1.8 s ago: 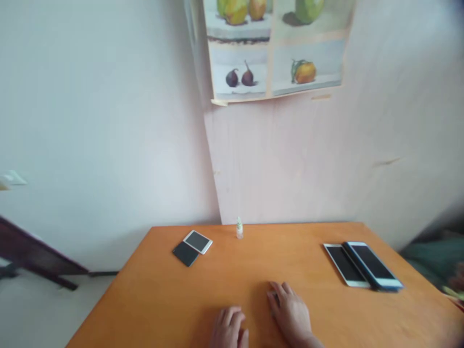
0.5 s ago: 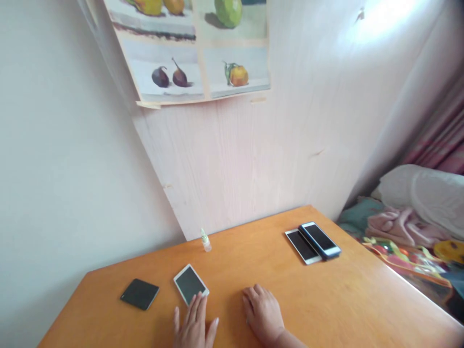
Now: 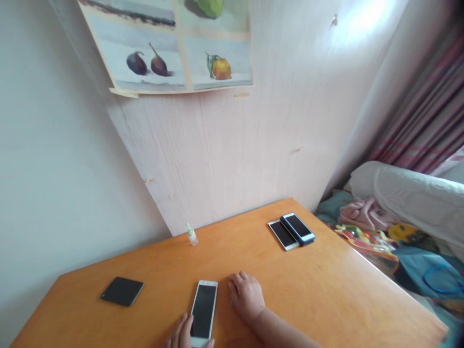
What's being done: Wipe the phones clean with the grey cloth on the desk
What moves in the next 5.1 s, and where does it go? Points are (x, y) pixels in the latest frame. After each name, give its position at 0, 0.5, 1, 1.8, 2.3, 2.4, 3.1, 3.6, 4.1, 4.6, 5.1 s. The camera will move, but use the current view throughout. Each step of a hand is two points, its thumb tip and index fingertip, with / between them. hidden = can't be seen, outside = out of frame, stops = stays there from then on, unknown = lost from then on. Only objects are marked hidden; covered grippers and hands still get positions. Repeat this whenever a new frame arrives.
white smartphone: (193, 293) (211, 308) (212, 310) (209, 313) (210, 308) (206, 322) (208, 315) (206, 318) (207, 316) (209, 313) (211, 307)
grey cloth: hidden hidden hidden (206, 332) (201, 325) (207, 291) (204, 303) (212, 279) (220, 297) (202, 338) (204, 319)
right hand: (233, 283)/(231, 283) (236, 283)/(234, 290) (236, 284)/(231, 285) outside/(197, 343) (208, 341)/(198, 324) (211, 315)/(205, 299) (212, 327)/(202, 310) (214, 311)/(210, 292) (222, 336)/(216, 311) outside/(199, 343) (203, 347)/(193, 330)

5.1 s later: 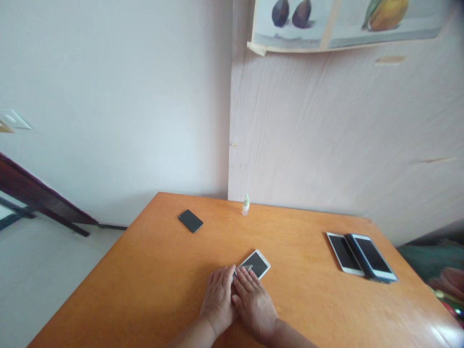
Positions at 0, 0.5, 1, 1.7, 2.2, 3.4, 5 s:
white smartphone: (253, 267) (249, 272) (252, 270) (246, 274) (251, 267) (249, 272) (252, 273)
grey cloth: (242, 272) (254, 263) (248, 275) (250, 257) (242, 272) (244, 271) (246, 268)
small spray bottle: (246, 206) (246, 206) (246, 206) (246, 206) (246, 206) (246, 206) (263, 277)
left hand: (233, 293)/(236, 269) (238, 296)/(236, 270) (238, 295)/(236, 270) (238, 297)/(236, 269) (238, 297)/(236, 268) (241, 294)/(235, 269) (243, 295)/(239, 271)
right hand: (238, 290)/(233, 274) (257, 268)/(252, 270) (250, 275)/(248, 280) (252, 260)/(251, 263) (247, 267)/(247, 271) (249, 261)/(252, 265) (257, 282)/(258, 266)

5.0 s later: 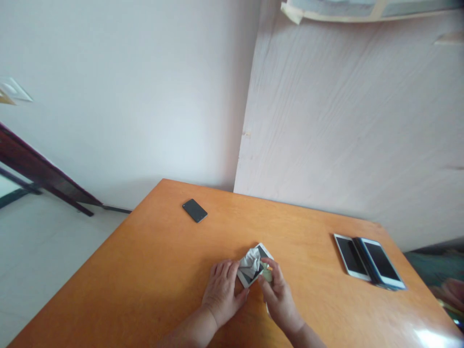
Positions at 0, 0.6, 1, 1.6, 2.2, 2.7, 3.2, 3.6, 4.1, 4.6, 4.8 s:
grey cloth: (250, 262) (250, 262) (250, 262) (250, 262) (250, 262) (250, 262) (250, 262) (250, 261) (249, 268) (254, 257) (256, 252)
small spray bottle: (268, 274) (268, 272) (268, 271) (267, 270) (271, 214) (266, 198) stops
right hand: (261, 278)/(262, 261) (263, 275)/(263, 261) (262, 274)/(263, 260) (262, 272)/(263, 257) (264, 216)/(266, 214) (259, 199)/(262, 198) (274, 218)/(272, 221) (250, 277)/(245, 260) (246, 290)/(241, 270) (245, 276)/(240, 259) (246, 271)/(245, 254)

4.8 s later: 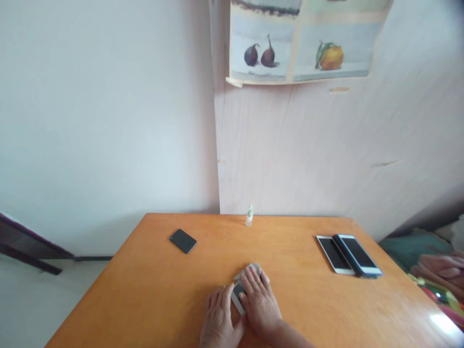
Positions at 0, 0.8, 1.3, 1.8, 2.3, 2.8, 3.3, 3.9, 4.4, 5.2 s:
white smartphone: (243, 292) (245, 293) (251, 287) (250, 285) (251, 287) (247, 292) (250, 290) (250, 289) (247, 293) (249, 290)
grey cloth: (250, 272) (256, 273) (254, 290) (250, 301) (248, 295) (257, 269) (275, 281) (270, 292) (259, 290) (251, 295)
left hand: (234, 312)/(233, 287) (237, 311)/(234, 287) (238, 311)/(236, 289) (233, 309)/(236, 287) (235, 314)/(236, 288) (238, 312)/(235, 287) (237, 312)/(238, 290) (240, 310)/(240, 294) (236, 308)/(239, 300) (236, 307)/(239, 307)
right hand: (243, 296)/(240, 277) (247, 295)/(248, 276) (247, 312)/(248, 290) (241, 318)/(242, 296) (243, 315)/(240, 295) (249, 288)/(247, 272) (268, 300)/(261, 280) (279, 286)/(275, 281) (259, 274)/(257, 278) (253, 281)/(250, 284)

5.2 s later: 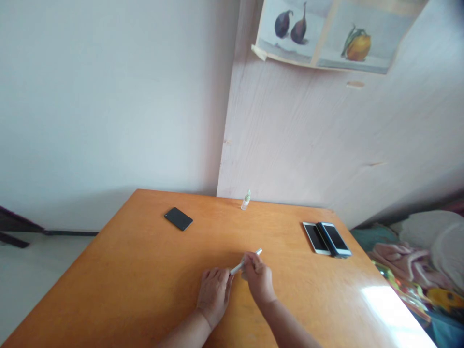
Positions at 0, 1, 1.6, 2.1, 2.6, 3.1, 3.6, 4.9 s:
grey cloth: (246, 268) (235, 277) (256, 261) (259, 259) (257, 267) (267, 272) (250, 270) (243, 270)
left hand: (230, 277)/(232, 278) (232, 278)/(233, 278) (231, 278)/(233, 278) (230, 277)/(233, 277) (229, 275)/(229, 276) (241, 278)/(236, 259) (243, 268)/(243, 272) (239, 271)/(240, 275)
right hand: (248, 256)/(244, 259) (241, 263)/(237, 266) (256, 252)/(251, 255) (261, 249)/(257, 253) (261, 255)/(257, 254) (264, 263)/(262, 264) (254, 253)/(247, 260) (248, 255)/(244, 260)

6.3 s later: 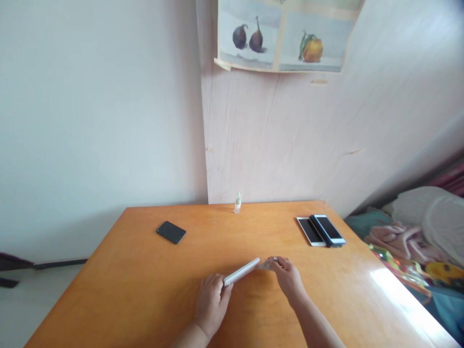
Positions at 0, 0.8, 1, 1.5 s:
grey cloth: hidden (260, 259) (250, 265) (252, 262)

